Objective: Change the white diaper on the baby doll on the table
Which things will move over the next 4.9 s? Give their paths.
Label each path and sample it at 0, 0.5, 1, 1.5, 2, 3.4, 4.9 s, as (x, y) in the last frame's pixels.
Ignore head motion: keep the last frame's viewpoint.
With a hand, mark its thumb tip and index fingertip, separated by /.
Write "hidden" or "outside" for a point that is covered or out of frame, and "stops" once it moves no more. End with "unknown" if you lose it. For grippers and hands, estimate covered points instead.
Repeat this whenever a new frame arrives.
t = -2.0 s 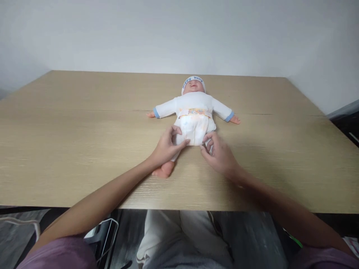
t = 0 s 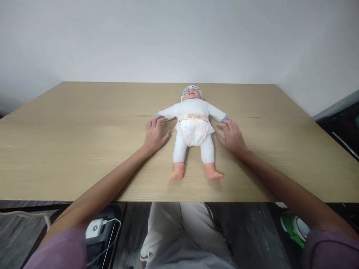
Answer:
baby doll in white outfit: (193, 117) (192, 117) (193, 123) outside outside outside outside
white diaper: (195, 131) (195, 131) (195, 131) (195, 131) (195, 131) outside (195, 204)
left hand: (171, 131)/(167, 120) (178, 115)/(171, 109) (175, 123)/(169, 117) outside/(169, 259) outside/(163, 268) outside outside
right hand: (218, 133)/(217, 127) (208, 115)/(211, 111) (210, 119)/(211, 113) (229, 203)/(222, 194) (212, 233)/(207, 224) outside (205, 218)/(208, 200)

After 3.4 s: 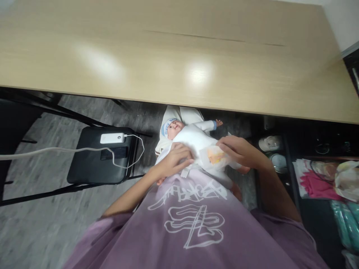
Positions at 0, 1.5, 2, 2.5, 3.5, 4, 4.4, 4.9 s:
baby doll in white outfit: (196, 146) (186, 149) (186, 147) (184, 148) (190, 160) (208, 125) (211, 116) (210, 97)
white diaper: (214, 160) (195, 116) (194, 115) (193, 115) (193, 115) hidden hidden hidden
left hand: (194, 160)/(190, 164) (211, 167)/(212, 156) (210, 170)/(211, 158) (208, 168)/(210, 158) (160, 165)/(154, 161) (174, 112)/(173, 99) (178, 105)/(181, 93) (178, 83)/(171, 79)
right hand: (220, 145)/(218, 151) (202, 127)/(206, 121) unknown

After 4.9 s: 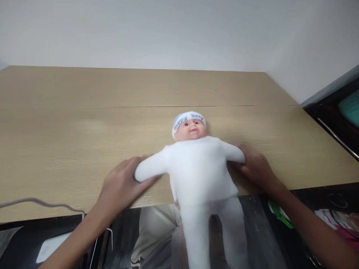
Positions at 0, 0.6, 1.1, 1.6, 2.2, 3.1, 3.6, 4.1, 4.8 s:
baby doll in white outfit: (202, 183) (188, 122) (186, 105) (185, 101) stops
left hand: (157, 173)/(149, 163) (159, 118)/(147, 114) (161, 103)/(148, 98) (151, 104)/(147, 95) (143, 107)/(138, 101) (135, 102)/(137, 105) stops
right hand: (233, 158)/(232, 153) (209, 115)/(216, 113) (202, 102)/(210, 98) (208, 101)/(211, 96) (219, 108)/(222, 96) (227, 104)/(225, 103) stops

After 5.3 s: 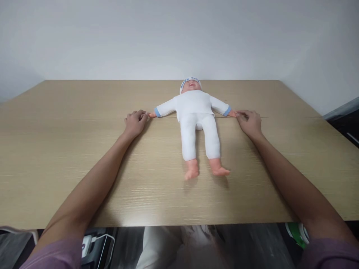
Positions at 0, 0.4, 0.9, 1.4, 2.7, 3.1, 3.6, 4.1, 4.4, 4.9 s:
white diaper: (199, 238) (199, 238) (199, 238) (199, 238) (201, 224) (201, 243) (215, 234) (211, 222) (215, 240) (205, 222)
left hand: (147, 114)/(147, 115) (149, 114)/(148, 113) (163, 117)/(158, 108) (156, 117)/(154, 110) (198, 239)/(187, 231) outside/(195, 258) outside/(211, 265) unknown
right hand: (237, 115)/(236, 113) (229, 116)/(235, 106) (217, 113)/(220, 105) unknown

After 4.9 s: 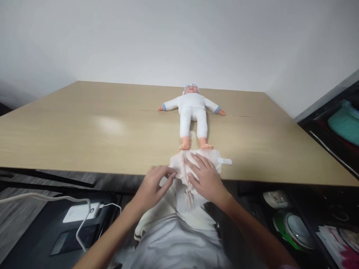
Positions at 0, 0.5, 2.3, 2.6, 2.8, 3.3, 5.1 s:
baby doll in white outfit: (192, 106) (192, 106) (192, 98) (190, 99) (188, 100) (189, 99) (189, 108)
white diaper: (192, 181) (191, 176) hidden (187, 129) (187, 131) (187, 131) (190, 110)
left hand: (174, 176)/(176, 176) (184, 142)/(200, 136) (199, 97)/(200, 90) (197, 97)/(200, 90) (198, 99)/(201, 93) (193, 119)/(198, 104) (181, 101)/(179, 106)

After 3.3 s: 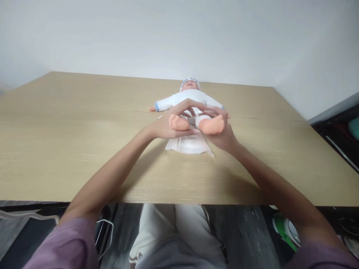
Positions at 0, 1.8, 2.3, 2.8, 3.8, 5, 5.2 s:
baby doll in white outfit: (191, 102) (190, 111) stops
white diaper: (190, 143) (192, 115) (190, 112) (190, 128) (191, 132) (189, 129) (185, 130)
left hand: (199, 134)/(205, 112) (180, 104)/(178, 109) (183, 97)/(182, 102) (176, 110)/(175, 110) (206, 127)/(205, 114) (164, 132)/(160, 130) (163, 133)/(157, 134)
right hand: (202, 129)/(208, 107) (206, 106)/(206, 114) unknown

